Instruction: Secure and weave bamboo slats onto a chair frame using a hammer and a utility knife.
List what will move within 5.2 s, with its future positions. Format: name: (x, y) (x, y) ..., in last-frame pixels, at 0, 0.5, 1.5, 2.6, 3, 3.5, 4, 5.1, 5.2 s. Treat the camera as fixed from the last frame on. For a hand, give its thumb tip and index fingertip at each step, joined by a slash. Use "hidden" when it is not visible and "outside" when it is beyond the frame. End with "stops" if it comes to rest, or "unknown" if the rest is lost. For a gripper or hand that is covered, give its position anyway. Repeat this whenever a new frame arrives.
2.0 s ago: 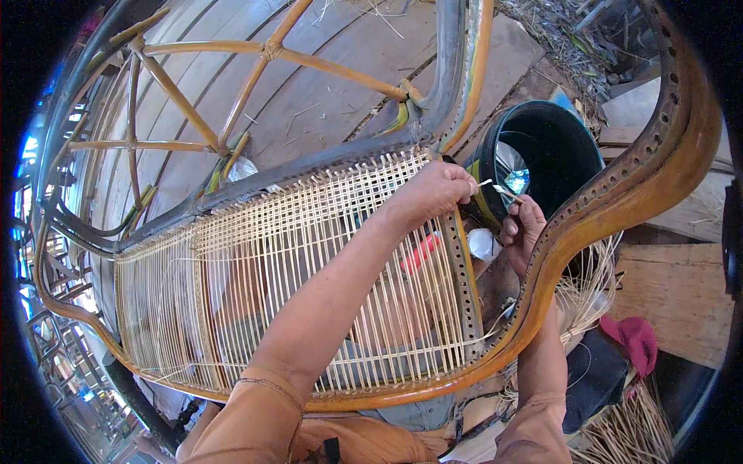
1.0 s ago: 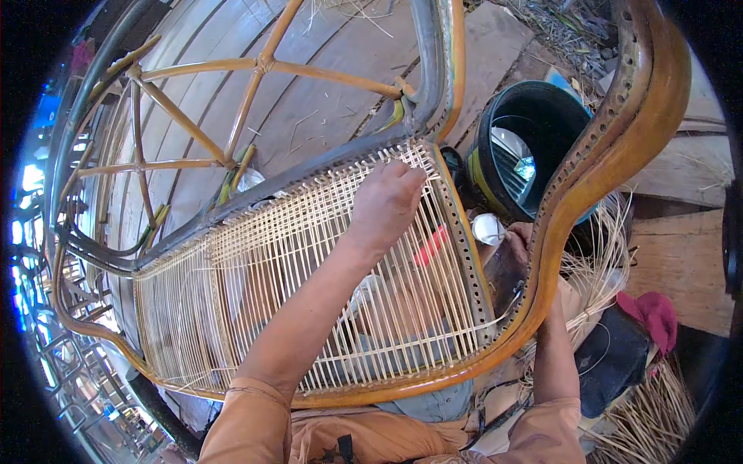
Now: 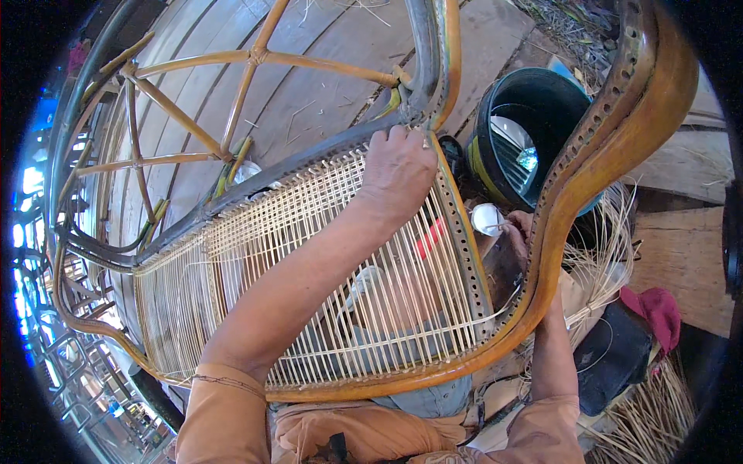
long thin rattan weaving strand: (293, 242) (293, 242) (289, 244) (278, 248) (288, 246) (300, 239) (312, 235) (312, 235) (306, 235)
left hand: (421, 165)/(423, 163) (437, 171)/(438, 165) (215, 258)/(206, 246) (210, 255)/(211, 256) (205, 251)/(201, 245) (190, 256)/(187, 252) (186, 258)/(186, 256) (183, 263)/(181, 263) (181, 243)/(174, 238)
right hand: (510, 226)/(513, 219) (603, 250)/(604, 237) (459, 152)/(464, 150) (465, 168)/(469, 145) (457, 159)/(467, 146) (455, 161)/(463, 152) (459, 157)/(465, 151) (453, 161)/(457, 158) (452, 159)/(459, 156)

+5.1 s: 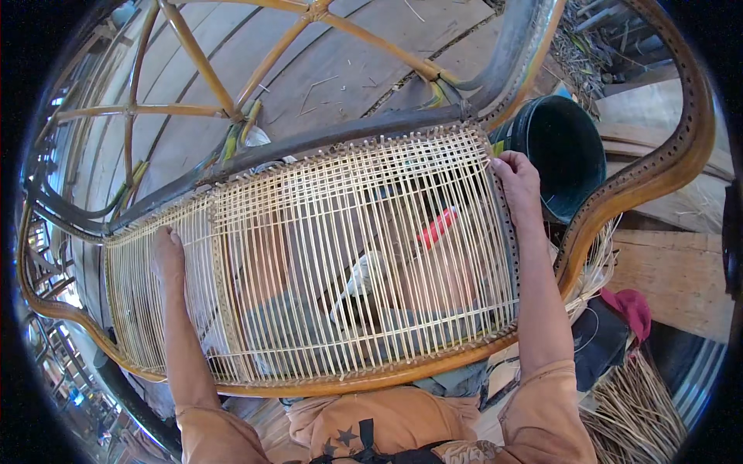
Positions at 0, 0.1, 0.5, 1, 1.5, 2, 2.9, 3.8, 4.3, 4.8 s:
long thin rattan weaving strand: (331, 211) (336, 209) (338, 208) (340, 209) (342, 209) (346, 206) (314, 208) stops
left hand: (174, 229)/(170, 230) (183, 203)/(174, 197) (482, 170)/(477, 156) (473, 168)/(471, 159) (468, 162)/(469, 153) (480, 165)/(481, 159) (466, 274)/(461, 241) (431, 365)/(439, 340) (431, 371)/(440, 348) (430, 375)/(440, 350)
right hand: (496, 161)/(498, 159) (495, 160)/(499, 158) (485, 161)/(495, 155) (487, 158)/(496, 156) (492, 158)/(493, 156) (494, 158)/(493, 159) (549, 322)/(538, 313) (344, 144)/(347, 143) (341, 145)/(342, 147) (339, 151)/(339, 149)

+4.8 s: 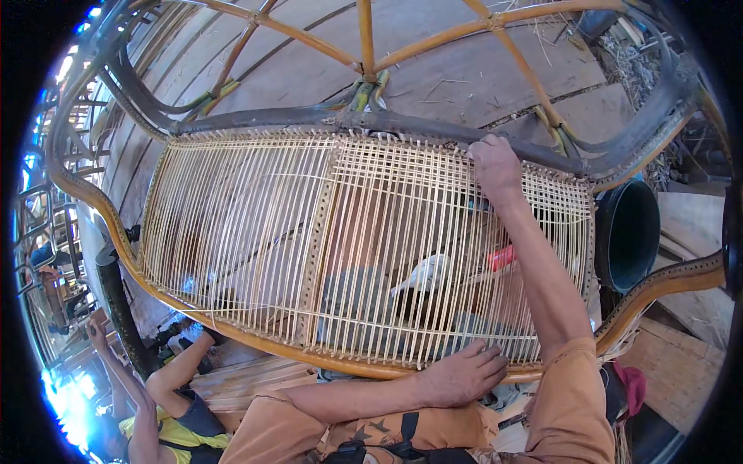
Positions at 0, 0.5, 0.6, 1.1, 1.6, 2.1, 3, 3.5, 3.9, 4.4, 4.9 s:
long thin rattan weaving strand: (418, 198) (418, 198) (418, 198) (443, 199) (449, 202) (453, 206) (476, 213) (435, 198) (411, 190) (438, 195) (414, 185)
dark-handled utility knife: hidden hidden hidden hidden hidden hidden hidden hidden (535, 382) (597, 390) (598, 274)
short bamboo peg: hidden (506, 48) (561, 100) (597, 219) (595, 216) hidden hidden hidden hidden hidden hidden
left hand: (486, 385)/(503, 364) (493, 384)/(507, 364) (487, 385)/(500, 365) (490, 379)/(498, 363) (488, 377)/(498, 362) (489, 378)/(497, 363) (487, 368)/(498, 356) (474, 378)/(492, 363) (321, 176)/(318, 170) (344, 173)/(328, 170) (327, 175)/(323, 159)
right hand: (474, 153)/(474, 151) (523, 45)/(524, 39) (578, 102)/(570, 100) (605, 219)/(602, 217) (603, 218)/(603, 214) (598, 216)/(597, 213) (619, 331)/(618, 324) (554, 357)/(557, 351) (543, 392)/(550, 379) (589, 417)/(595, 398) (609, 284)/(606, 278)

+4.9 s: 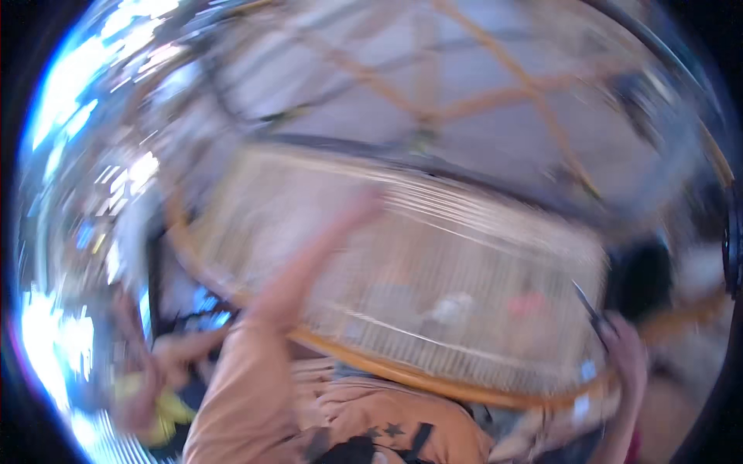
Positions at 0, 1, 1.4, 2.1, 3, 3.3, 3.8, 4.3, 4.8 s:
long thin rattan weaving strand: (453, 230) (465, 221) (473, 230) (476, 247) (472, 244) (474, 242) (471, 240) (467, 231) (470, 222)
dark-handled utility knife: (596, 318) hidden hidden (602, 308) (545, 290) (519, 274) (499, 282) (532, 271) (586, 263)
left hand: (383, 207)/(382, 194) (400, 201)/(391, 196) (402, 208)/(393, 201) (383, 210)/(378, 204) (386, 209)/(381, 205) (387, 208)/(382, 206) (390, 208)/(385, 206) (398, 206)/(396, 206) (397, 202)/(391, 202)
right hand: (605, 326)/(604, 323) (595, 303)/(595, 293) (609, 317)/(610, 306) (616, 302)/(619, 300) (560, 265)/(574, 272) (533, 260)/(544, 270) (519, 260)/(528, 269) (545, 242)/(552, 248) (597, 270)/(596, 251)

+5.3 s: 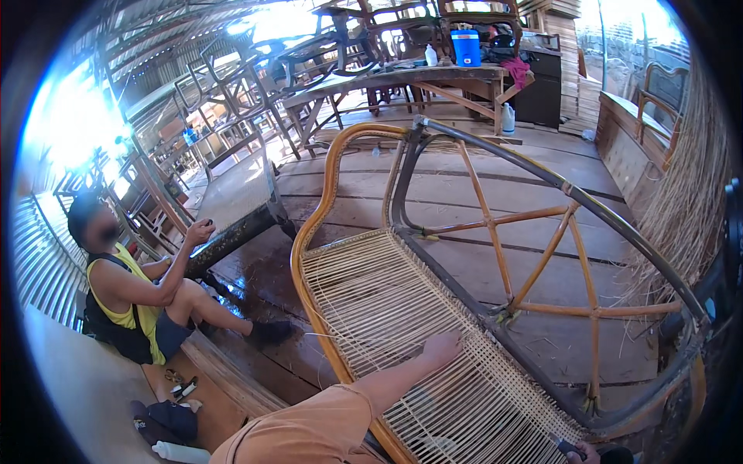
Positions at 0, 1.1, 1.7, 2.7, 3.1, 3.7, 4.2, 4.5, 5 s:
dark-handled utility knife: (564, 445) (566, 463) (558, 459) (548, 461) (549, 462) outside outside outside outside
left hand: (462, 342)/(456, 339) (466, 343)/(460, 339) (465, 341)/(459, 340) (464, 342)/(459, 339) (464, 341)/(459, 340) (465, 341)/(460, 340) (474, 334)/(468, 328) (502, 404)/(503, 389) (500, 460)/(502, 449)
right hand: (572, 450)/(574, 444) outside outside outside outside outside outside outside outside

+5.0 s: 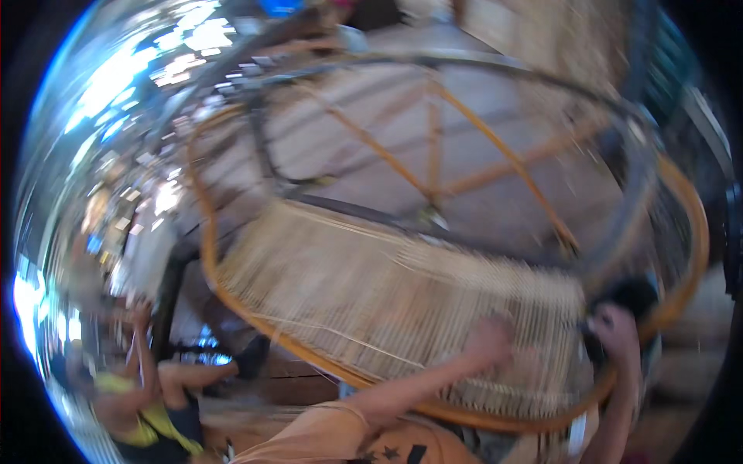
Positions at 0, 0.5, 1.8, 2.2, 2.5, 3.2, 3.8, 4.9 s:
dark-handled utility knife: (590, 336) (562, 334) (551, 307) (545, 296) (567, 316) (563, 300) (573, 302) (560, 290)
left hand: (508, 348)/(503, 336) (520, 326)/(511, 307) (525, 322)/(516, 305) (520, 316)/(513, 298) (533, 325)/(526, 305) (530, 334)/(524, 306) (530, 334)/(524, 306) (527, 324)/(521, 300)
right hand: (592, 326)/(596, 318) (568, 320)/(574, 325) (566, 295)/(567, 294) (557, 281)/(561, 280) (567, 304)/(572, 305) (574, 284)/(577, 289) (577, 283)/(581, 287) (567, 285)/(570, 289)

